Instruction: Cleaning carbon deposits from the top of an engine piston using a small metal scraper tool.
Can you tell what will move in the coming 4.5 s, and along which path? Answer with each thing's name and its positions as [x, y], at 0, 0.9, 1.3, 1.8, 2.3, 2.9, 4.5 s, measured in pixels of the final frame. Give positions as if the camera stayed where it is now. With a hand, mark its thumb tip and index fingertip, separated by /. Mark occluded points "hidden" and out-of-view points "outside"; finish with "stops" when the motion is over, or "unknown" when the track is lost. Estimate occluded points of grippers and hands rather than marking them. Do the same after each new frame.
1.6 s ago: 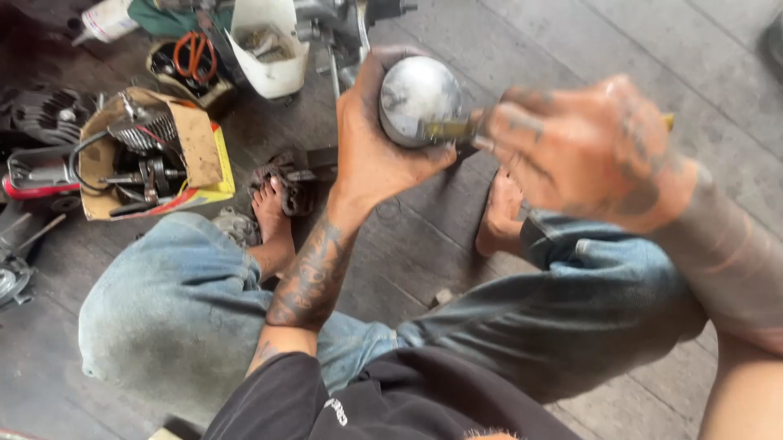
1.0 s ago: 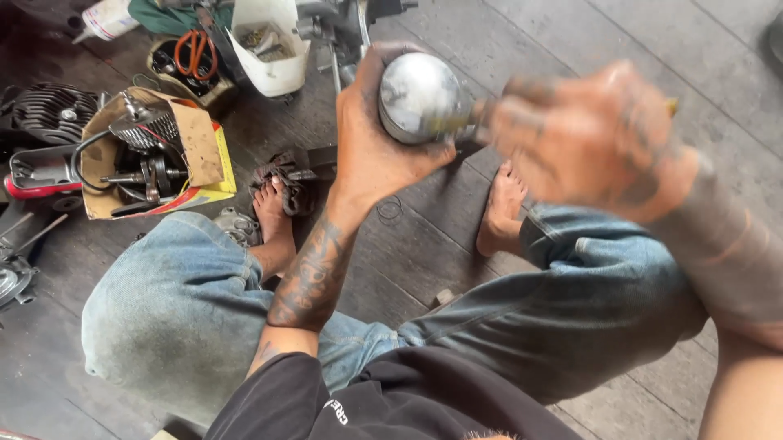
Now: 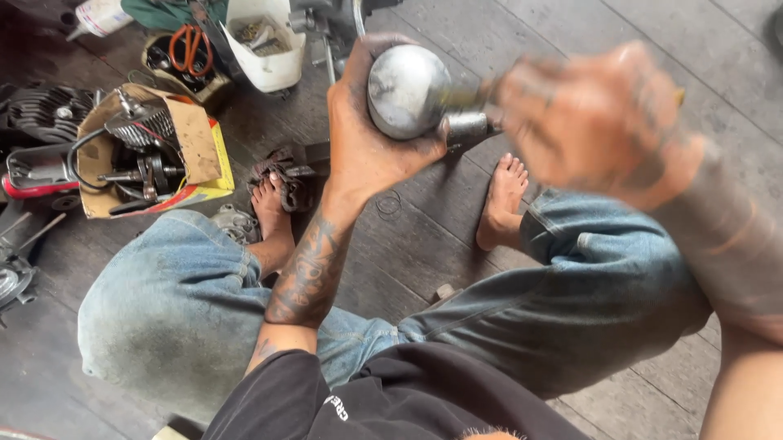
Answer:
round metal engine piston: [407, 92] [426, 89] [443, 97] [442, 92] [429, 100] [423, 106] [397, 108]
small yellow-handled wire brush scraper: [483, 97] [526, 77] [540, 71] [538, 67] [499, 101] [522, 90] [487, 109]
left hand: [441, 127]/[410, 49] [457, 147]/[430, 53] [470, 150]/[443, 66] [472, 147]/[441, 59] [457, 154]/[429, 64] [456, 153]/[425, 66] [435, 149]/[400, 71]
right hand: [511, 94]/[500, 94] [527, 96]/[553, 76] [541, 81]/[550, 77] [535, 82]/[536, 66] [509, 121]/[498, 96] [519, 100]/[535, 90] [500, 117]/[506, 109]

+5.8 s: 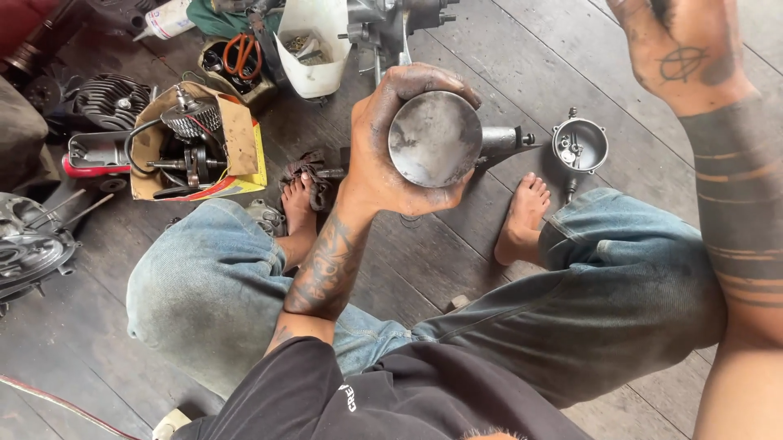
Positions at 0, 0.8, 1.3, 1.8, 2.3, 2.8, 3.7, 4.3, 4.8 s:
round metal engine piston: [436, 138] [461, 181] [449, 150] [420, 110] [383, 77] [370, 76] stops
small yellow-handled wire brush scraper: hidden [585, 16] [586, 34] [543, 35] [477, 37] [441, 64] [442, 54] [448, 69] [431, 77]
left hand: [468, 176]/[453, 89] [483, 232]/[494, 146] [462, 197]/[460, 127] [443, 147]/[429, 83] [415, 110]/[384, 47] [399, 113]/[374, 42] [404, 111]/[380, 41] [400, 111]/[372, 38] [404, 108]/[367, 40]
right hand: outside [582, 19]/[590, 7] [584, 42]/[590, 29] unknown

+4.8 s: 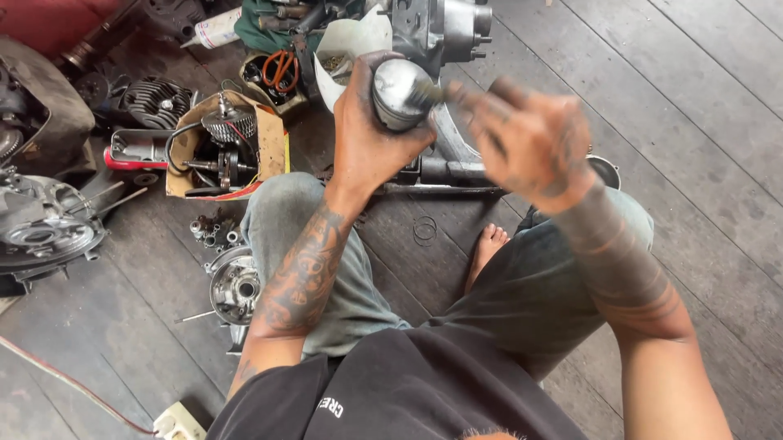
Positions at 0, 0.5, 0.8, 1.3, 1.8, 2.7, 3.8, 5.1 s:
round metal engine piston: [401, 93] [403, 90] [403, 87] [412, 94] [412, 94] [430, 100] [418, 89] [418, 101]
small yellow-handled wire brush scraper: [453, 98] [441, 116] [437, 126] [458, 95] [441, 122] [501, 79] [485, 96] [483, 102]
left hand: [425, 124]/[400, 62] [426, 123]/[401, 57] [433, 120]/[400, 56] [428, 124]/[406, 62] [429, 122]/[406, 59] [450, 131]/[432, 69] [441, 122]/[413, 61] [443, 132]/[417, 70]
right hand: [473, 108]/[451, 87] [467, 108]/[444, 90] [451, 139]/[432, 121] [468, 109]/[445, 89] [463, 112]/[439, 92] [490, 81]/[501, 72] [473, 104]/[492, 110] [470, 113]/[490, 112]

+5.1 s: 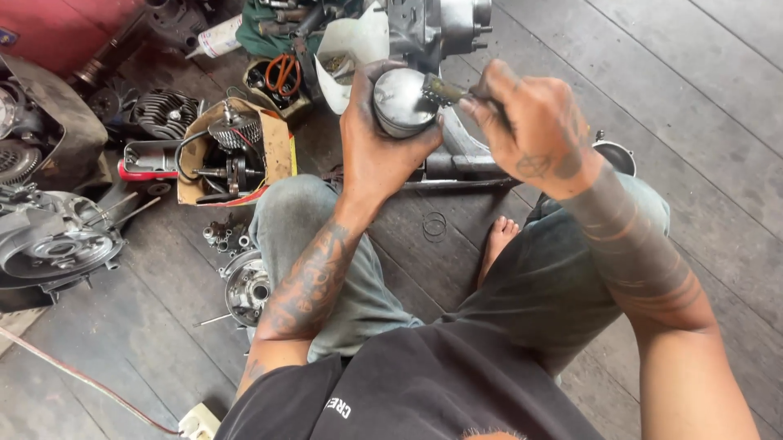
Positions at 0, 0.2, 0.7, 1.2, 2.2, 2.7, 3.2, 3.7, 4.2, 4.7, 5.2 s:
round metal engine piston: [405, 101] [404, 97] [397, 105] [400, 101] [401, 103] [396, 98] [396, 96] [391, 106] [390, 100] [397, 108] [410, 123]
small yellow-handled wire brush scraper: [471, 98] [470, 91] [451, 117] [459, 114] [457, 113] [448, 115] [458, 93] [449, 112] [454, 106] [487, 71] [524, 41]
left hand: [433, 131]/[401, 71] [432, 128]/[399, 70] [429, 129]/[395, 69] [430, 129]/[400, 67] [432, 130]/[400, 69] [424, 129]/[389, 65] [425, 127]/[389, 66] [421, 128]/[388, 69] [422, 130]/[387, 68] [430, 131]/[395, 71] [444, 144]/[401, 79]
right hand: [458, 110]/[478, 108] [459, 107]/[478, 101] [455, 108]/[475, 105] [459, 114]/[480, 111] [456, 110]/[478, 108] [448, 115]/[470, 106] [449, 108]/[469, 117] [446, 104]/[471, 104] [447, 113]/[471, 116] [481, 68]/[504, 66] [514, 48]/[532, 34]

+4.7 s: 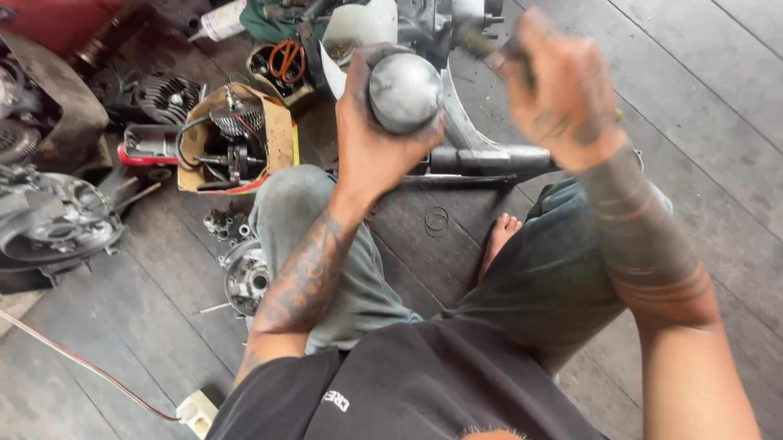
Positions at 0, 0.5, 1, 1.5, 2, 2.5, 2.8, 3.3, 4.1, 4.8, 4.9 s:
round metal engine piston: [405, 93] [417, 108] [417, 108] [421, 108] [420, 108] [426, 108] [420, 113] [417, 107] [426, 118] [419, 115] [421, 109]
small yellow-handled wire brush scraper: [499, 56] [540, 24] [526, 153] [495, 180] [504, 116] [504, 98] [493, 122] [488, 124] [492, 120] [482, 132] [502, 99]
left hand: [438, 118]/[404, 53] [452, 131]/[410, 62] [454, 131]/[410, 58] [457, 148]/[417, 60] [453, 145]/[418, 60] [450, 144]/[434, 68] [448, 147]/[437, 73] [440, 147]/[430, 70] [447, 158]/[445, 86] [443, 153]/[437, 78] [445, 153]/[437, 80]
right hand: [493, 53]/[517, 51] [529, 32]/[549, 17] [548, 133]/[512, 117] [520, 176]/[463, 140] [500, 119]/[507, 107] [494, 108]/[504, 112] [493, 110]/[498, 109] [485, 122]/[504, 121] [486, 116]/[496, 122] [484, 122]/[504, 125] [494, 108]/[506, 113]

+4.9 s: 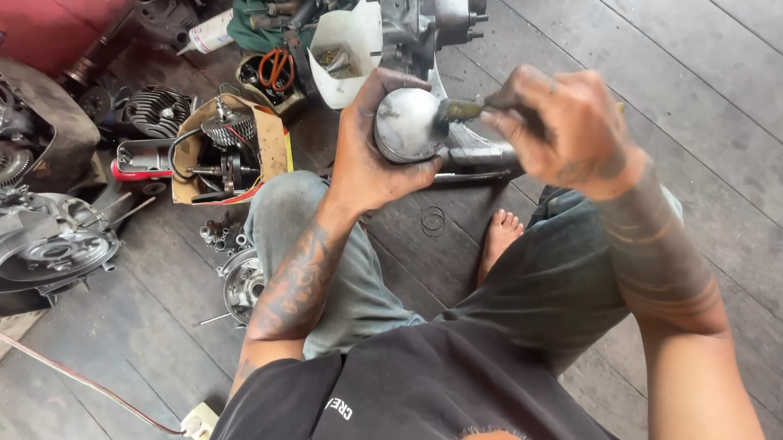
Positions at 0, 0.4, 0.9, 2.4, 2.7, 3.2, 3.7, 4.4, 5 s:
round metal engine piston: [410, 125] [416, 131] [413, 129] [428, 141] [429, 151] [435, 152] [441, 152] [440, 159] [435, 152]
small yellow-handled wire brush scraper: [489, 111] [478, 129] [485, 119] [474, 126] [464, 154] [447, 168] [467, 135] [475, 126] [448, 174]
left hand: [435, 166]/[424, 95] [436, 178]/[432, 103] [436, 172]/[428, 99] [441, 184]/[440, 113] [443, 189]/[441, 115] [450, 195]/[453, 121] [450, 201]/[453, 127] [448, 204]/[453, 128] [445, 195]/[448, 119]
right hand: [483, 120]/[494, 125] [473, 139]/[488, 144] [475, 129]/[494, 134] [466, 143]/[488, 143] [467, 137]/[489, 132] [461, 148]/[480, 144] [467, 145]/[487, 141] [464, 141]/[490, 141] [462, 148]/[480, 148]

